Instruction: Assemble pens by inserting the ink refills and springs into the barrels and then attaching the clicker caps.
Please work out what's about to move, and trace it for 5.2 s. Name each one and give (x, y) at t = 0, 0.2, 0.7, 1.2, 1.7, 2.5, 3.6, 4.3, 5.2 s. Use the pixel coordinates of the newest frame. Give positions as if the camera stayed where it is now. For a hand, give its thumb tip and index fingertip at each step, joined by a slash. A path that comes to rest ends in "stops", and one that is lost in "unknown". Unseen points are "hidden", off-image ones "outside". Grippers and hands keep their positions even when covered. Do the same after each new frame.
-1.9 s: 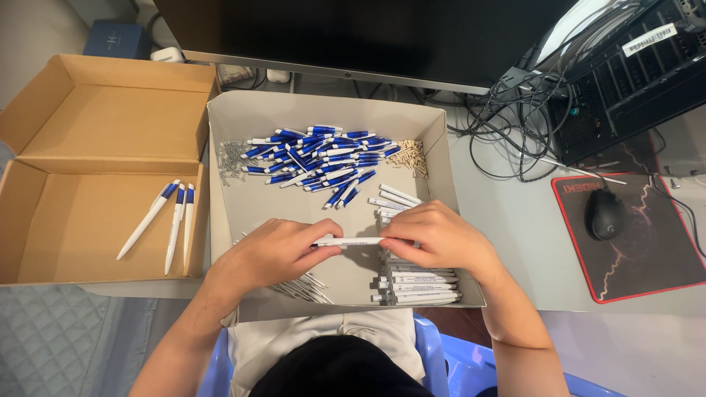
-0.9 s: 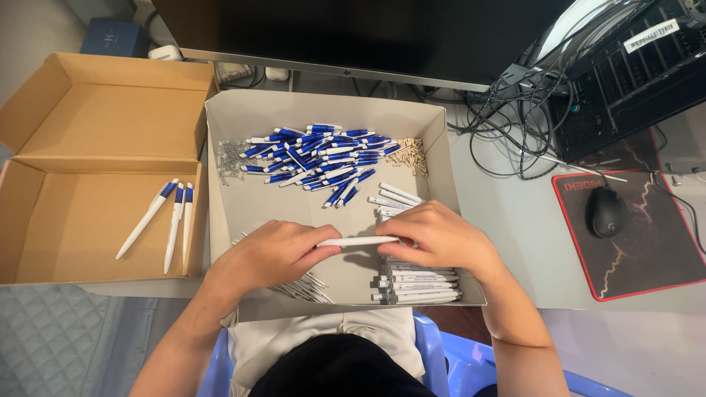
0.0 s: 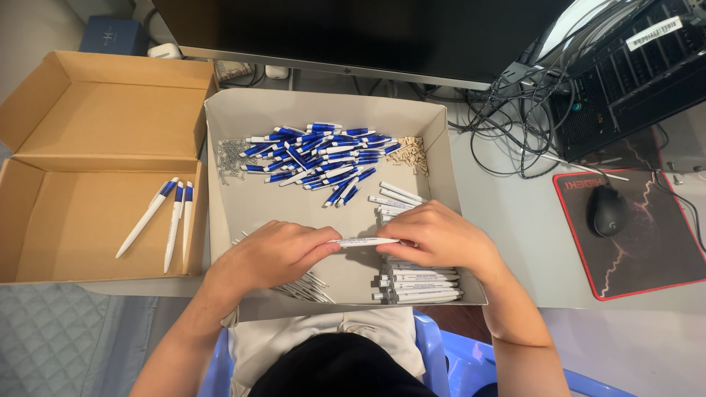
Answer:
assembled white and blue pen: (351, 241) (351, 245) (352, 245) (349, 246) (350, 239) (94, 157) (166, 224) (159, 222) (159, 222)
thin white ink refill: hidden hidden hidden hidden hidden hidden hidden (289, 257) (341, 224)
left hand: (334, 245)/(335, 249) (336, 252)/(338, 250) (336, 247)/(340, 251) (336, 253)/(338, 252) (326, 249)/(335, 227) (90, 162)/(37, 138) (180, 196)/(176, 162) (275, 251)/(282, 247) (315, 236)/(312, 237)
right hand: (378, 244)/(387, 250) (378, 246)/(390, 252) (375, 250)/(386, 254) (378, 246)/(395, 254) (376, 251)/(402, 253) (397, 239)/(394, 239) (392, 231)/(400, 239) (390, 231)/(394, 241) (370, 232)/(364, 228)

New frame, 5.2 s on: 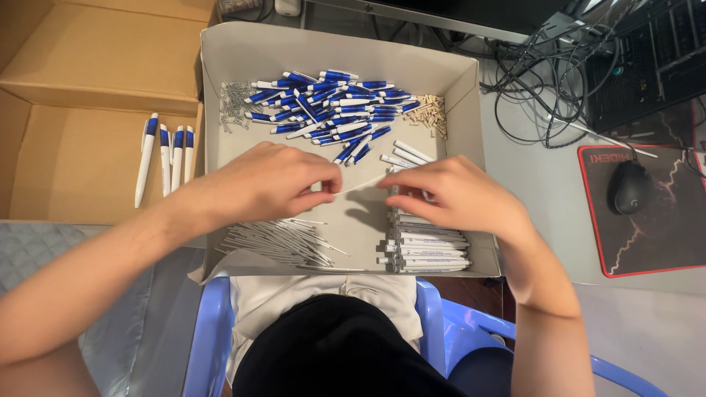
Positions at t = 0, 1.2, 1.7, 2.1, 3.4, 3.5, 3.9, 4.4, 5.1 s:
thin white ink refill: (359, 186) (374, 216) (375, 216) (374, 215) (367, 208) (368, 208) (368, 208) (378, 205) (378, 204)
small metal spring: hidden hidden hidden hidden (306, 155) (301, 153) (304, 147) (358, 183) (357, 185)
left hand: (330, 197)/(326, 198) (220, 125)/(224, 134) (217, 127)/(222, 136) (220, 124)/(227, 131) (291, 161)/(301, 152) (285, 158)/(297, 150) (294, 151)/(300, 145) (349, 181)/(350, 181) (349, 184)/(349, 181)
right hand: (390, 196)/(383, 192) (367, 220)/(393, 225) (367, 219)/(394, 224) (367, 219)/(395, 223) (366, 213)/(385, 219) (367, 212)/(382, 219) (368, 209)/(382, 218) (370, 202)/(397, 205) (370, 200)/(395, 205)

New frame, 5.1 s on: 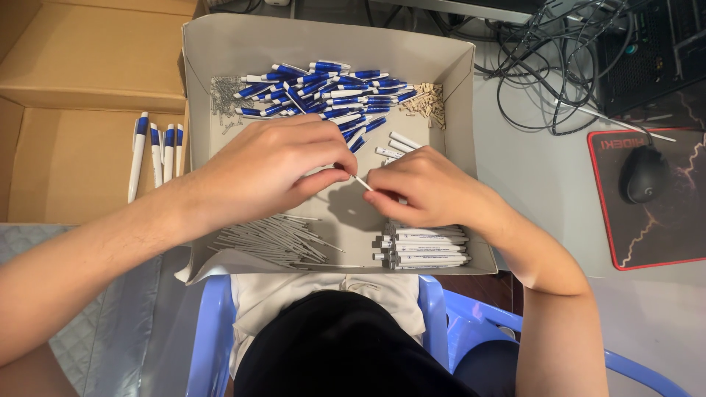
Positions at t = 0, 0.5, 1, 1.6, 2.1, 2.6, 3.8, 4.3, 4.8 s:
thin white ink refill: (378, 196) (425, 158) (471, 138) (477, 143) (474, 131) (434, 139) (376, 150) hidden hidden
small metal spring: (355, 178) (395, 146) (435, 122) (440, 128) (433, 120) (402, 138) hidden hidden hidden
white pen barrel: hidden hidden hidden (395, 132) (408, 98) (384, 144) (361, 174) (362, 164) (346, 180)
left hand: (347, 177)/(346, 174) (381, 178)/(398, 145) (364, 108)/(377, 119) (382, 128)/(388, 128) (410, 107)/(417, 95) (392, 160)/(394, 128) (374, 168)/(379, 151) (369, 175)/(360, 163) (346, 196)/(342, 174)
right hand: (369, 193)/(396, 197) (401, 156)/(404, 140) (451, 129)/(457, 129) (459, 134)/(462, 134) (456, 126)/(452, 125) (426, 138)/(418, 142) (380, 169)/(373, 119) (387, 164)/(386, 153) (444, 105)/(440, 115)

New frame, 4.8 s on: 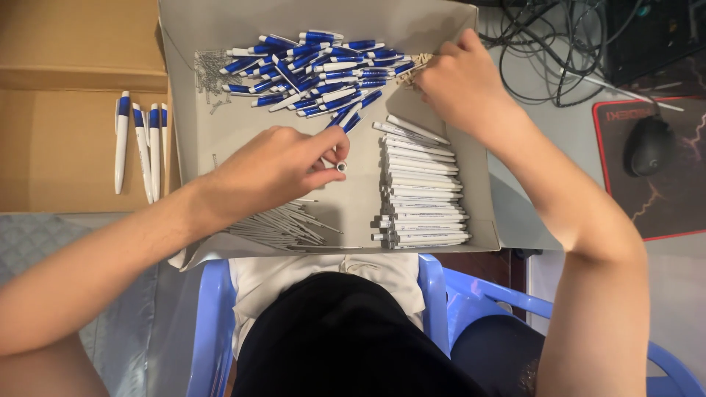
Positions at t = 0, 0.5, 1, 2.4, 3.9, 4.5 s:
white pen barrel: (340, 168) (336, 156) (343, 160) (344, 158) (345, 145) (361, 158)
small beige clicker insert: hidden (408, 69) (356, 144) (348, 156) (362, 129) (391, 142)
blue and white clicker cap: hidden hidden hidden hidden (385, 101) (424, 137)
left hand: (340, 184)/(335, 161) (337, 168)/(334, 167) (340, 171)/(317, 182) (339, 172)/(325, 178) (346, 156)/(327, 155) (358, 167)/(342, 168)
right hand: (444, 82)/(440, 94) (426, 81)/(430, 87) (361, 144)/(358, 144) (364, 139)/(356, 127) (383, 110)/(377, 96) (423, 150)/(423, 130)

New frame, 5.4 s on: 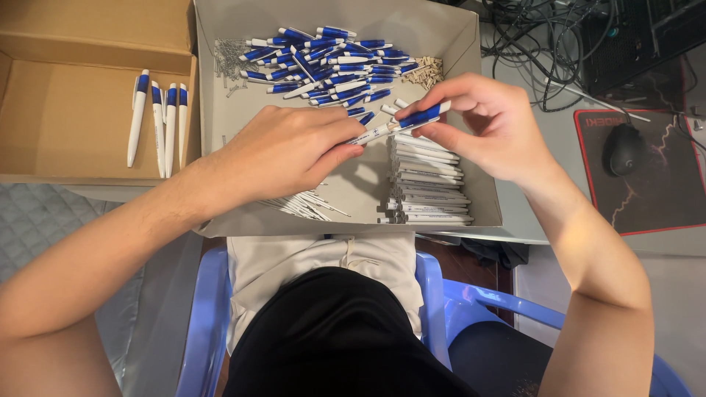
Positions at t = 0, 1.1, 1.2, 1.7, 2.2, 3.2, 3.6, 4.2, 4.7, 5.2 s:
white pen barrel: (362, 138) (347, 145) (346, 149) (343, 150) (342, 153) (345, 152) (345, 155) (344, 156) (345, 151) (347, 158)
blue and white clicker cap: (422, 116) (395, 141) (393, 148) (388, 149) (390, 151) (391, 149) (391, 155) (390, 156) (392, 149) (394, 156)
left hand: (357, 149)/(350, 146) (348, 153)/(353, 142) (350, 158)/(364, 141) (346, 154)/(360, 144) (354, 167)/(354, 147) (353, 155)/(359, 152) (356, 162)/(355, 157) (350, 152)/(347, 158) (352, 156)/(361, 147) (355, 166)/(358, 155)
right hand: (419, 130)/(421, 108) (389, 144)/(383, 147) (387, 145)/(382, 155) (384, 161)/(376, 134) (392, 153)/(381, 154) (393, 152)/(381, 146) (392, 150)/(389, 173) (390, 159)/(381, 151) (385, 163)/(375, 142) (388, 155)/(383, 165)

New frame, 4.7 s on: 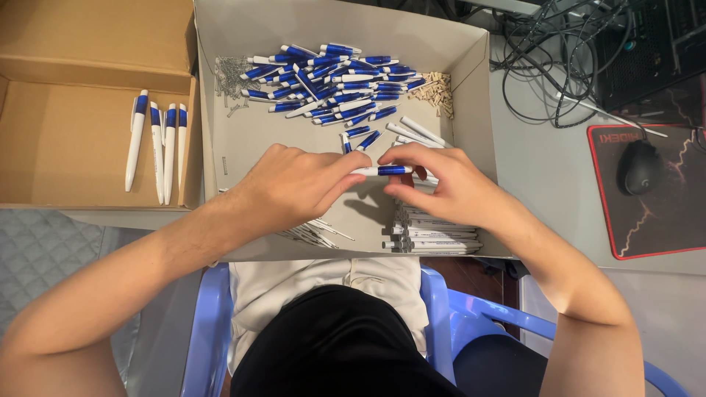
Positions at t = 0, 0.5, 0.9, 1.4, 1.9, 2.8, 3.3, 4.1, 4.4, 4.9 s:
left hand: (353, 177)/(362, 166) (356, 186)/(360, 174) (353, 179)/(351, 181) (355, 187)/(357, 175) (357, 185)/(364, 173) (350, 178)/(354, 180) (356, 191)/(355, 179) (357, 183)/(361, 172) (360, 192)/(362, 174) (355, 175)/(347, 170)
right hand: (387, 184)/(377, 163) (390, 176)/(385, 185) (388, 189)/(376, 170) (393, 180)/(386, 187) (389, 186)/(379, 174) (391, 185)/(378, 173) (390, 183)/(388, 184) (392, 180)/(383, 174) (391, 180)/(402, 194) (395, 180)/(413, 199)

